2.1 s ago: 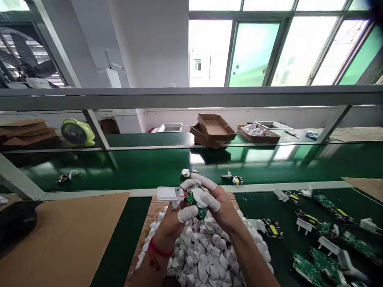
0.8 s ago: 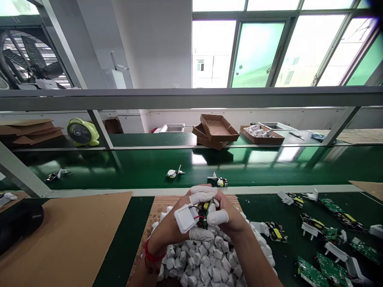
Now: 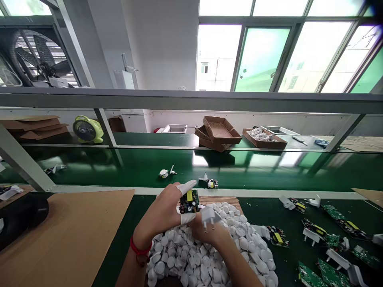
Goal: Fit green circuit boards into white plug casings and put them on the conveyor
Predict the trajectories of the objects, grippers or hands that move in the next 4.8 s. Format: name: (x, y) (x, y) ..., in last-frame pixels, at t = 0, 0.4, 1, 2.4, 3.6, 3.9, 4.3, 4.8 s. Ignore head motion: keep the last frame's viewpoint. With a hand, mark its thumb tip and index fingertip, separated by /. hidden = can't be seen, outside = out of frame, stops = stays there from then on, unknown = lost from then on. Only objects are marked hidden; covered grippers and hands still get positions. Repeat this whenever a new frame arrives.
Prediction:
green circuit board with white plug: (190, 203) (192, 213) (183, 229) (197, 240) (212, 242) (213, 224) (213, 211) (212, 217)
small white pad: hidden hidden (204, 225) (210, 236) (215, 227) (216, 225) (214, 208) (213, 213)
left hand: (195, 214)/(196, 182) (193, 235)/(193, 182) (189, 271)/(196, 184) outside/(203, 184) (184, 268)/(200, 183) (196, 264)/(197, 177) (208, 234)/(201, 180) (192, 250)/(202, 177)

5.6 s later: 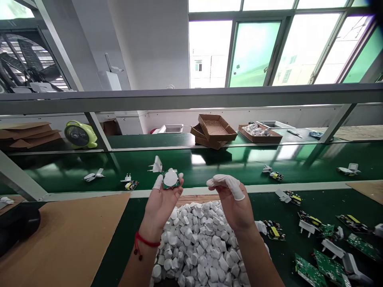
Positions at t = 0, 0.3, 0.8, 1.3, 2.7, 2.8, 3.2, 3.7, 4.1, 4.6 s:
green circuit board with white plug: (171, 181) (158, 193) (134, 179) stops
green circuit board with white plug: (274, 230) (274, 230) (274, 230) (274, 230) (244, 193) (235, 197) (199, 219) (181, 183) (176, 183) (176, 182)
left hand: (164, 175)/(172, 168) (155, 189)/(159, 184) (156, 178)/(162, 171) (156, 175)/(163, 167) (176, 178)/(181, 172) (188, 184)/(193, 178) (204, 203)/(211, 208) (172, 179)/(178, 171) (171, 177)/(182, 178) (171, 177)/(179, 174)
right hand: (228, 177)/(217, 180) (235, 177)/(219, 182) (221, 179)/(211, 183) (260, 209)/(259, 211) (247, 186)/(241, 183) (247, 191)/(235, 187) (225, 199)/(209, 187) (202, 207)/(196, 206) (202, 215)/(194, 214) (204, 213)/(195, 213)

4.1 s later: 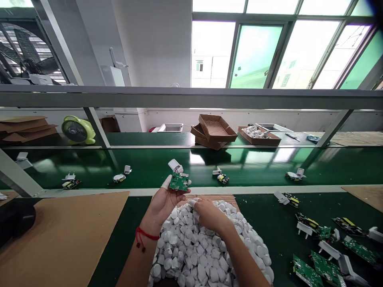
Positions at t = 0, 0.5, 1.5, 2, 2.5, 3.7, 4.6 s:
green circuit board with white plug: (179, 182) (179, 181) (188, 201) (189, 194) (193, 195) (204, 199) (198, 204)
left hand: (172, 176)/(183, 177) (173, 175)/(181, 173) (192, 213)/(194, 177) (190, 203)/(189, 175) (193, 209)/(194, 178) (201, 217)/(198, 184) (192, 220)/(196, 188)
right hand: (202, 214)/(194, 214) (204, 212)/(195, 213) (198, 200)/(192, 195) (196, 197)/(197, 187) (199, 195)/(200, 179) (203, 200)/(197, 183) (200, 194)/(192, 180)

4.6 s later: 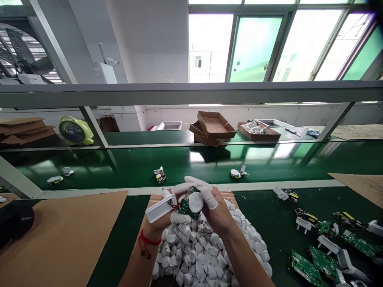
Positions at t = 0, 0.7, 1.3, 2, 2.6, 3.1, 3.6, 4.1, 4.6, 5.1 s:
green circuit board with white plug: (190, 204) (187, 206) (186, 207) (181, 199) (186, 202) (196, 215) (163, 183) (179, 187) (182, 188) (174, 188)
small white pad: (196, 203) (194, 203) (190, 203) (187, 195) (194, 200) (204, 217) hidden hidden hidden hidden
left hand: (187, 219)/(193, 187) (185, 221)/(195, 181) (178, 217)/(195, 185) unknown
right hand: (195, 193)/(187, 179) (198, 185)/(186, 180) (189, 194)/(183, 176) (186, 196)/(183, 175) (189, 208)/(184, 177) (198, 210)/(185, 186) (197, 215)/(193, 218) (195, 229)/(188, 229) (193, 232)/(187, 233) (189, 240)/(192, 234)

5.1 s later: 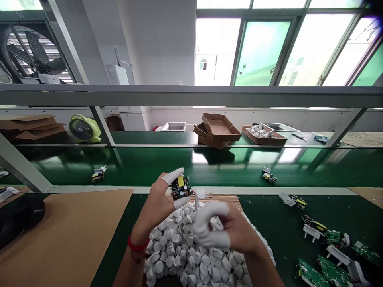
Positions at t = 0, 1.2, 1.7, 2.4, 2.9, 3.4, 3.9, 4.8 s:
green circuit board with white plug: (181, 187) (190, 231) (189, 237) (186, 246) (188, 252) (194, 211) (191, 214) (205, 229)
small white pad: (200, 230) (205, 225) (205, 237) (204, 242) (205, 250) (205, 205) (203, 209) (218, 226)
left hand: (188, 196)/(184, 170) (191, 272)/(202, 183) (182, 277)/(192, 178) outside/(191, 180) outside/(197, 183) (205, 230)/(205, 185) (199, 230)/(199, 182) (215, 267)/(216, 194)
right hand: (198, 239)/(200, 234) (208, 231)/(194, 223) (210, 242)/(191, 244) (214, 234)/(182, 244) (214, 235)/(184, 231) (213, 191)/(201, 190) (211, 194)/(202, 195) (232, 205)/(216, 201)

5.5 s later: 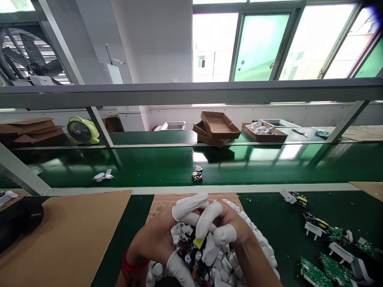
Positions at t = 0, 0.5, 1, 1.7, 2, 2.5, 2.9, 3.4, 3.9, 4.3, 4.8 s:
green circuit board with white plug: (194, 253) (207, 246) (170, 182) (132, 176) (116, 180) (69, 194) outside stops
green circuit board with white plug: (314, 273) (314, 273) (314, 273) (314, 273) (314, 273) (283, 257) (253, 241) (204, 215) (177, 197) (148, 179) (153, 177)
small white pad: (210, 250) (213, 242) hidden hidden hidden hidden hidden hidden hidden hidden hidden
left hand: outside/(210, 197) outside/(214, 193) (155, 183)/(159, 166) (114, 180)/(125, 173) (118, 174)/(124, 173) (117, 171)/(120, 171) (144, 176)/(154, 178) (193, 237)/(204, 192) (192, 204)/(191, 172) (153, 172)/(156, 167) (158, 173)/(160, 168)
right hand: (222, 246)/(195, 238) (217, 241)/(201, 240) (213, 195)/(205, 189) (206, 197)/(199, 195) (204, 200)/(195, 198) (285, 252)/(269, 226) unknown

